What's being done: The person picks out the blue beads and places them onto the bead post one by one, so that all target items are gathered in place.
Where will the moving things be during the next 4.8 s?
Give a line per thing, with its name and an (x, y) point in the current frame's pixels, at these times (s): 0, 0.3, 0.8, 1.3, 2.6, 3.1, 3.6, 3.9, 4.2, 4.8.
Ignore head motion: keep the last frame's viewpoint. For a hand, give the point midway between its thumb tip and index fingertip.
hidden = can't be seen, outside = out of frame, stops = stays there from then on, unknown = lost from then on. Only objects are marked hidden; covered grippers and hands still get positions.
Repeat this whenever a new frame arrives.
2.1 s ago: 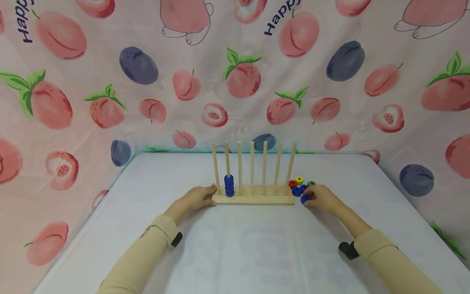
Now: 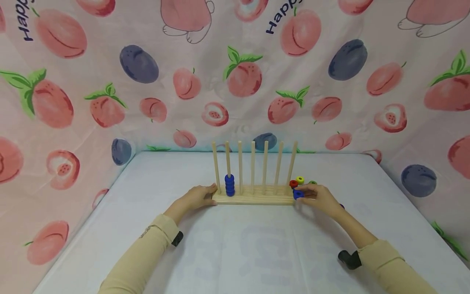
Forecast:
blue bead: (298, 194) (293, 194) (284, 192) (276, 190) (245, 170) (240, 156) (231, 148) (232, 143) (230, 140) (227, 138)
right hand: (297, 195) (293, 193) (283, 191) (275, 189) (246, 171) (241, 156) (232, 148) (232, 144) (231, 141) (228, 137)

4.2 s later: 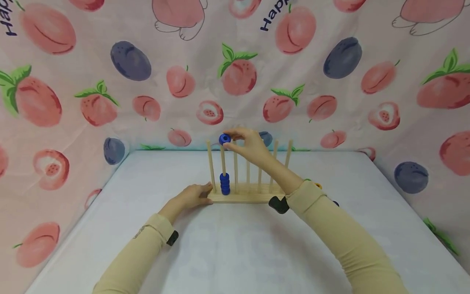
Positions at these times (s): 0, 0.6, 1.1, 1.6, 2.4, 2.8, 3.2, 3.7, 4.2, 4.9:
blue bead: (225, 139) (222, 137) (221, 136) (224, 171) stops
right hand: (225, 140) (222, 136) (221, 136) (222, 138) (259, 153) (279, 161) (294, 169) (304, 175) (311, 182) (308, 189)

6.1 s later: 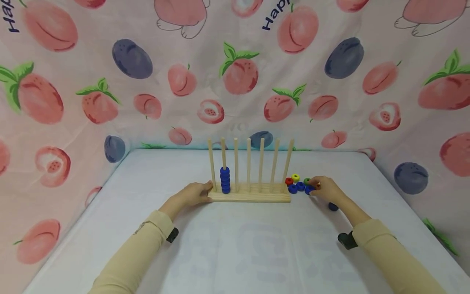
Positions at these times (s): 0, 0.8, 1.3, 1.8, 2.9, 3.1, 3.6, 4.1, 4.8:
blue bead: (309, 189) (304, 192) (300, 192) (297, 194) (282, 192) (278, 192) (266, 184) (251, 177) (240, 170)
right hand: (310, 189) (305, 194) (300, 193) (298, 195) (283, 192) (278, 192) (265, 185) (251, 178) (240, 171)

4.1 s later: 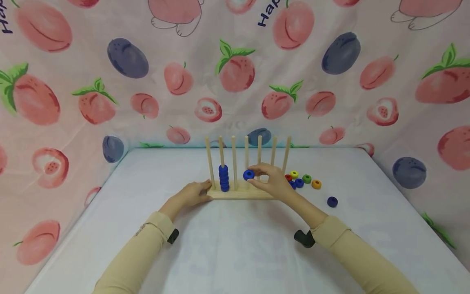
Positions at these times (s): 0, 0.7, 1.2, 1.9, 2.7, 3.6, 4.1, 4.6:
blue bead: (248, 175) (237, 168) (232, 164) (228, 156) (222, 138) (220, 132) (219, 134) (221, 159)
right hand: (249, 175) (238, 169) (233, 166) (231, 156) (225, 140) (220, 134) stops

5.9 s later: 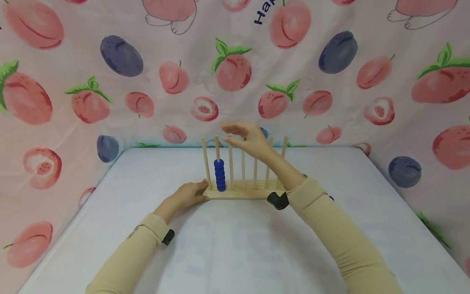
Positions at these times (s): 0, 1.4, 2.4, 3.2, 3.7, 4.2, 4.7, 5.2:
right hand: (226, 134) (289, 172) (298, 179) (295, 182) (295, 183) (296, 182) (298, 182) (291, 185)

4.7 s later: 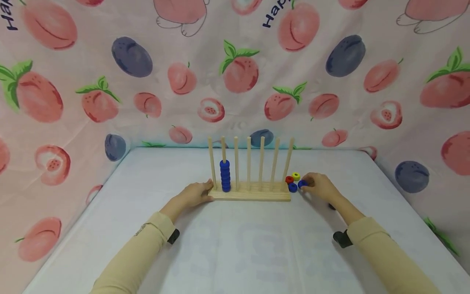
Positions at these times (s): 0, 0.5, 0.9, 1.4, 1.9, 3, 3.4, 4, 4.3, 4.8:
blue bead: (302, 185) (298, 186) (292, 190) (281, 190) (267, 190) (236, 181) (232, 175) (229, 160) (228, 157) (228, 151)
right hand: (303, 184) (296, 187) (293, 190) (281, 190) (267, 189) (236, 180) (232, 175) (230, 161) (228, 157) (229, 152)

